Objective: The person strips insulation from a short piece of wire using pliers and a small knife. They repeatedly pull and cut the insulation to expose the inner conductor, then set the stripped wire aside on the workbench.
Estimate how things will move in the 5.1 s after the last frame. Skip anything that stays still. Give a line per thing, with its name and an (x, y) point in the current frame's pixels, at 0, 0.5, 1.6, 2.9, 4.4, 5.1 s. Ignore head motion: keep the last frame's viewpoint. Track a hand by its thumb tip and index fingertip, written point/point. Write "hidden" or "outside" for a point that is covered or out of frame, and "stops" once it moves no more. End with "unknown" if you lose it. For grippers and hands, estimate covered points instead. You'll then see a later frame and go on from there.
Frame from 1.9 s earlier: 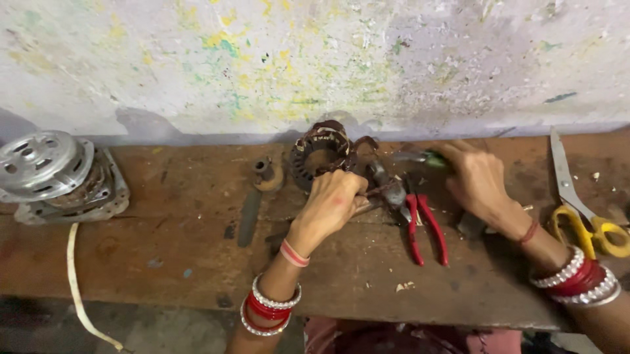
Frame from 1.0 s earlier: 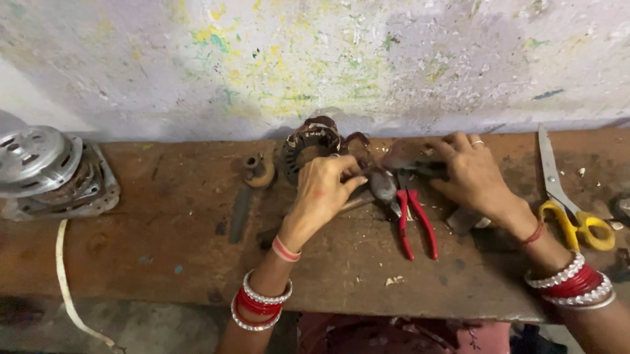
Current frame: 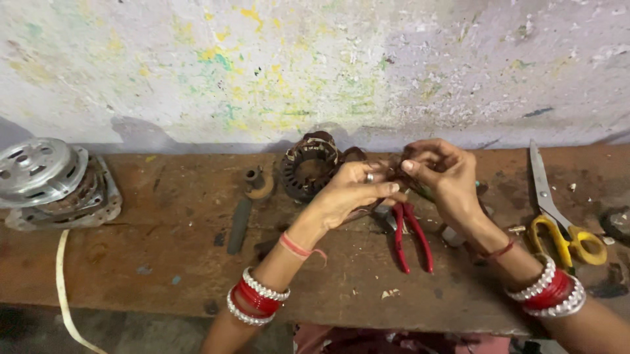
short bundle of copper wire: (396, 174) (392, 167) (383, 163) (387, 169) (391, 172) (392, 172)
left hand: (392, 188)/(402, 172) (391, 175)/(389, 176) (381, 169)/(383, 175) (384, 170)/(382, 175) (389, 177)/(386, 174) (388, 178)/(387, 174)
right hand: (407, 164)/(410, 148) (402, 166)/(398, 157) (405, 180)/(401, 159) (406, 180)/(408, 183) (415, 182)/(408, 161) (414, 175)/(407, 166)

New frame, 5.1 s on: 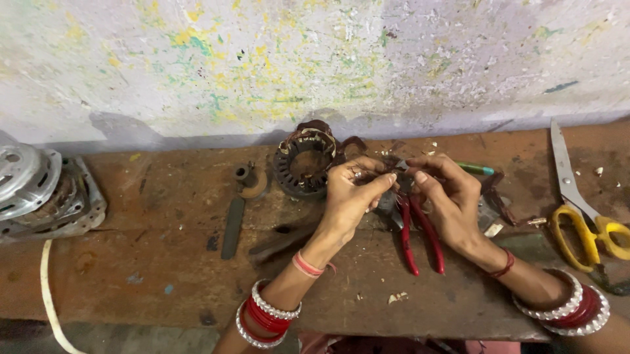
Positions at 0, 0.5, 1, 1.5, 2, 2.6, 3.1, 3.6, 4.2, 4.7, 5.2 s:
right hand: (421, 174)/(413, 163) (413, 180)/(409, 179) (416, 185)/(413, 163) (416, 186)/(411, 159) (414, 186)/(408, 178) (418, 181)/(412, 157) (418, 179)/(414, 157) (417, 181)/(410, 159) (418, 181)/(410, 161) (417, 181)/(409, 160) (422, 174)/(419, 161)

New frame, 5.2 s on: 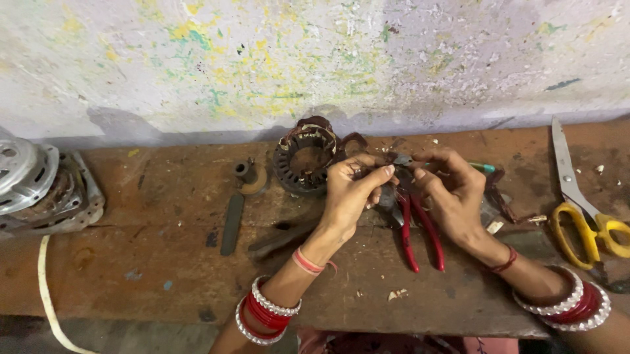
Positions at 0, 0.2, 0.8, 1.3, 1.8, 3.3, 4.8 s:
left hand: (390, 170)/(390, 171) (389, 170)/(390, 171) (395, 177)/(398, 174) (390, 170)/(393, 171) (389, 171)/(389, 169) (397, 183)/(397, 175) (388, 167)/(390, 168)
right hand: (423, 170)/(420, 157) (421, 171)/(414, 160) (418, 172)/(409, 159) (418, 175)/(411, 171) (412, 180)/(408, 174) (416, 168)/(413, 172) (420, 170)/(416, 152)

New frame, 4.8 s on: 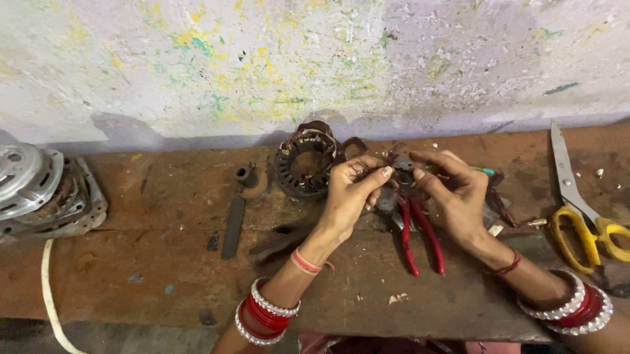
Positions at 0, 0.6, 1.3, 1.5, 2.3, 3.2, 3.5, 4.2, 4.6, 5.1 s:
right hand: (419, 175)/(415, 156) (417, 175)/(413, 159) (411, 183)/(411, 178) (408, 183)/(408, 178) (414, 176)/(408, 167) (414, 180)/(406, 154) (414, 181)/(410, 154) (412, 175)/(407, 165) (409, 178)/(410, 181) (411, 182)/(409, 156)

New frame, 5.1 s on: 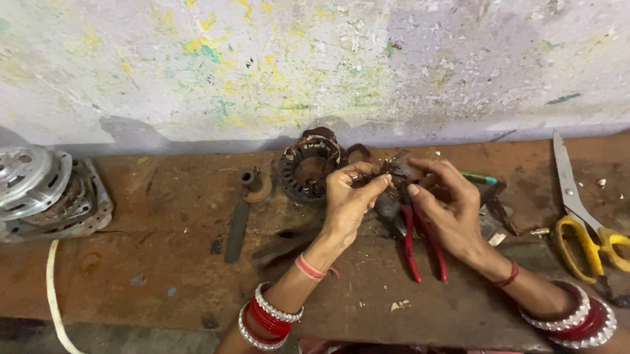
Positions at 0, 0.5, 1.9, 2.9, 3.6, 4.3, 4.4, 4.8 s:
short bundle of copper wire: (390, 171) (396, 173) (397, 175) (401, 185) (387, 192) (402, 183) (396, 188) (399, 189)
left hand: (387, 179)/(385, 174) (390, 180)/(391, 177) (393, 183)/(392, 179) (399, 191)/(396, 186) (404, 197)/(387, 167) (399, 196)/(389, 166) (400, 195)/(387, 167) (396, 204)/(390, 169)
right hand: (415, 190)/(413, 163) (416, 187)/(412, 164) (416, 185)/(411, 168) (422, 175)/(413, 164) (437, 162)/(416, 162) (416, 175)/(406, 179) (425, 175)/(409, 161) (414, 199)/(402, 168)

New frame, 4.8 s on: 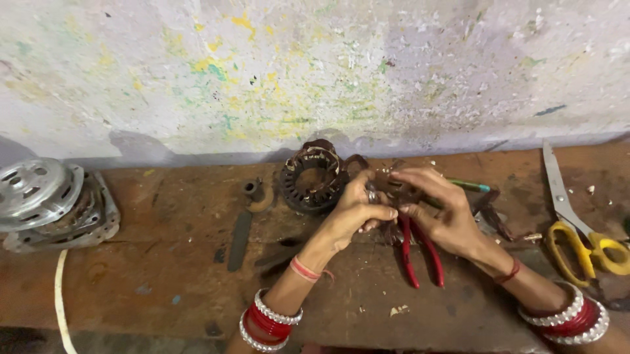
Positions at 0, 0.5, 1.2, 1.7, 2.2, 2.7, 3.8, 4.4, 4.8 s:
short bundle of copper wire: (395, 199) (396, 189) (400, 186) (395, 178) (380, 165) (389, 185) (391, 180) (382, 178) (379, 178)
left hand: (392, 213)/(386, 180) (392, 187)/(385, 162) (397, 195)/(397, 184) (391, 186)/(392, 183) (374, 174)/(375, 175) (390, 191)/(393, 193) (387, 186)/(390, 189) (384, 184)/(387, 188) (383, 186)/(386, 184)
right hand: (408, 208)/(396, 178) (406, 192)/(405, 182) (407, 187)/(409, 175) (412, 175)/(405, 164) (416, 174)/(408, 162) (404, 185)/(406, 181) (406, 184)/(405, 185) (413, 185)/(409, 191) (418, 181)/(407, 185)

